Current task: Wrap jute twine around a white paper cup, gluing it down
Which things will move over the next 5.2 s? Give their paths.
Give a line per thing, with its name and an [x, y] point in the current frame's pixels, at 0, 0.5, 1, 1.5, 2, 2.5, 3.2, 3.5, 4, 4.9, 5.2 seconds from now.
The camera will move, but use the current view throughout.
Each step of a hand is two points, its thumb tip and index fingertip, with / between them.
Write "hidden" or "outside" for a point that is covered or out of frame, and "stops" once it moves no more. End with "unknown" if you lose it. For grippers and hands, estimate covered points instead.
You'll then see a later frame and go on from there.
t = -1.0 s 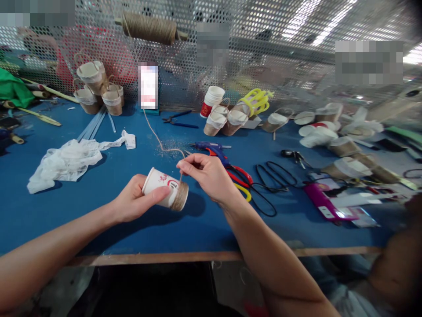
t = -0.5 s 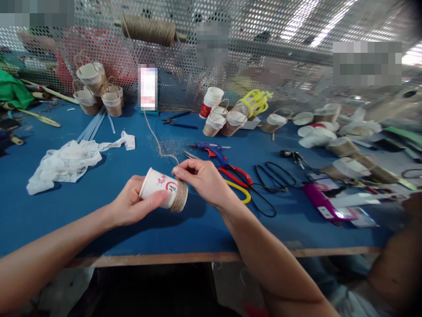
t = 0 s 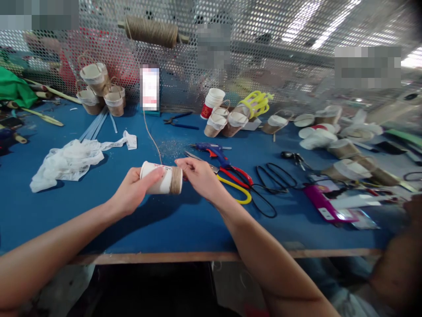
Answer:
white paper cup partly wrapped in twine: [162, 179] [157, 173] [159, 173] [159, 173] [159, 173] [157, 176] [160, 178] [160, 176] [159, 176] [155, 175] [154, 175]
jute twine strand: [157, 148] [154, 147] [155, 147] [154, 147] [154, 147] [155, 147] [156, 147] [156, 143] [162, 139] [164, 139] [167, 141]
left hand: [163, 170]/[168, 179] [160, 162]/[163, 168] [161, 166]/[166, 172] [162, 168]/[169, 172] [164, 168]/[169, 171] [156, 161]/[160, 166] [158, 164]/[163, 168] [162, 168]/[167, 170] [162, 177]/[166, 176] [162, 182]/[163, 176] [160, 177]/[161, 174]
right hand: [177, 161]/[175, 167] [170, 173]/[171, 171] [173, 175]/[174, 175] [172, 174]/[175, 175] [175, 168]/[177, 174] [168, 177]/[170, 173] [179, 167]/[177, 173] [179, 167]/[179, 176] [175, 173]/[179, 180] [172, 180]/[175, 184] [170, 181]/[174, 185]

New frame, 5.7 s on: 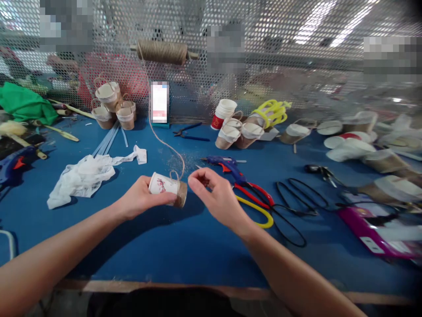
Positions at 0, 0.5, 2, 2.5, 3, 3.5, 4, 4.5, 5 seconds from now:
white paper cup partly wrapped in twine: [168, 189] [175, 198] [169, 176] stops
blue hot glue gun: [226, 164] hidden [233, 140] [215, 168] [211, 175] [211, 178] stops
jute twine strand: [180, 156] [196, 149] [152, 144] [152, 147] stops
left hand: [177, 197]/[177, 192] [180, 205]/[179, 206] [172, 167]/[173, 176] [171, 168]/[174, 175] [172, 168]/[176, 174] stops
right hand: [187, 181]/[189, 184] [192, 156]/[192, 160] [222, 156]/[228, 161] [208, 175]/[217, 184] [208, 180]/[206, 187] [214, 185]/[203, 193] [210, 183]/[205, 191] stops

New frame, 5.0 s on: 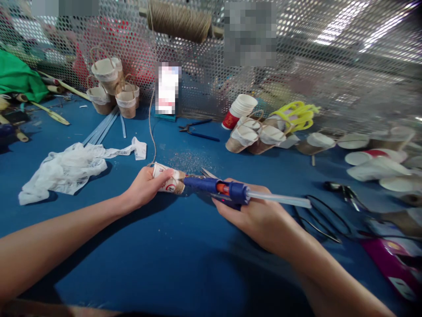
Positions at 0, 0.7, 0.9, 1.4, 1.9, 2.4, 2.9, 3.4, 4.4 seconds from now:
blue hot glue gun: [219, 188] [222, 185] [223, 187] [233, 183] [233, 186] [233, 186] [234, 187] [231, 190] [228, 197]
left hand: [175, 171]/[180, 176] [174, 175]/[175, 188] [175, 176]/[177, 188] [174, 182]/[177, 194] [173, 182]/[176, 193] [174, 182]/[179, 193] [174, 181]/[179, 192] [174, 175]/[175, 191] [172, 173]/[173, 187]
right hand: [222, 195]/[215, 201] [227, 191]/[217, 199] [244, 196]/[222, 201] [260, 193]/[227, 197] [259, 197]/[226, 200] [250, 196]/[224, 200] [258, 199]/[228, 200] [251, 202]/[223, 200] [229, 202]/[220, 208]

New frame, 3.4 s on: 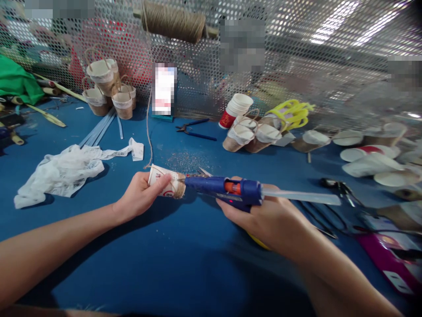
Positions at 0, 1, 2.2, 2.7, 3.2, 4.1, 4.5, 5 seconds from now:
white paper cup partly wrapped in twine: [167, 182] [166, 180] [168, 183] [169, 186] [166, 180] [167, 182] [164, 174] [169, 185]
blue hot glue gun: [227, 188] [225, 196] hidden [235, 181] [235, 189] [235, 159] [235, 149] [221, 158]
jute twine strand: [150, 145] [150, 145] [147, 147] [146, 147] [147, 144] [146, 144] [143, 138] [146, 142]
left hand: [171, 175]/[172, 191] [169, 173]/[170, 187] [172, 186]/[172, 200] [173, 192]/[167, 208] [170, 178]/[174, 191] [171, 181]/[170, 198] [166, 170]/[164, 186] [172, 186]/[168, 201]
right hand: [246, 200]/[219, 199] [225, 201]/[217, 207] unknown

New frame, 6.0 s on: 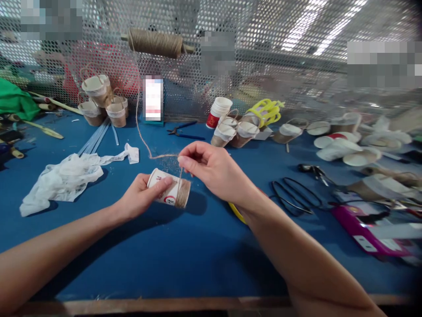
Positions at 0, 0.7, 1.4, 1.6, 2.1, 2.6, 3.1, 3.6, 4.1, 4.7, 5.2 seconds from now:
white paper cup partly wrapped in twine: [169, 189] [171, 191] [170, 190] [169, 190] [169, 191] [169, 190] [168, 189] [160, 175] [160, 173] [162, 177] [165, 179]
jute twine strand: [165, 156] [168, 150] [168, 156] [169, 157] [169, 156] [166, 161] [165, 162] [155, 146] [155, 146] [153, 148] [155, 150]
left hand: [172, 179]/[173, 191] [174, 181]/[171, 196] [171, 190]/[168, 208] [171, 191]/[167, 209] [170, 192]/[161, 210] [169, 193]/[168, 210] [168, 193]/[167, 209] [159, 159]/[166, 168] [160, 162]/[167, 169] [167, 165]/[171, 169] [173, 184]/[176, 181]
right hand: [178, 158]/[180, 161] [184, 158]/[185, 162] [179, 165]/[182, 168] [178, 165]/[181, 168] [179, 166]/[182, 169] [175, 169]/[178, 172] [175, 169]/[176, 172] [172, 175]/[178, 174] [171, 176]/[180, 176] [178, 191]/[184, 189] [181, 188]/[186, 190]

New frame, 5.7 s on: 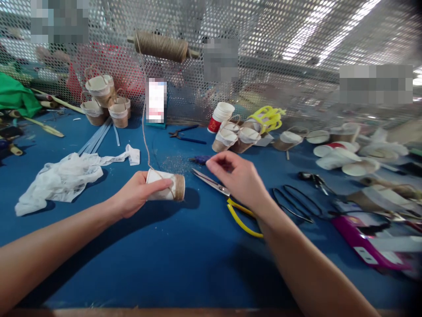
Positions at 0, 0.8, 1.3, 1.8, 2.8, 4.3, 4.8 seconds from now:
white paper cup partly wrapped in twine: [166, 186] [165, 181] [163, 175] stops
blue hot glue gun: [202, 160] [230, 149] [223, 179] [221, 180] [220, 186] [219, 190] [228, 186]
jute twine strand: [147, 150] [146, 147] [143, 144] stops
left hand: [174, 181]/[175, 181] [169, 177]/[174, 183] [167, 178]/[167, 189] [168, 180]/[163, 192] [168, 173]/[173, 180] [164, 167]/[171, 173] [168, 175]/[171, 183]
right hand: [206, 164]/[208, 167] [218, 166]/[222, 168] [206, 191]/[209, 193] [206, 191]/[205, 188] [226, 199]/[203, 200] [236, 203]/[208, 201] [225, 200]/[206, 199]

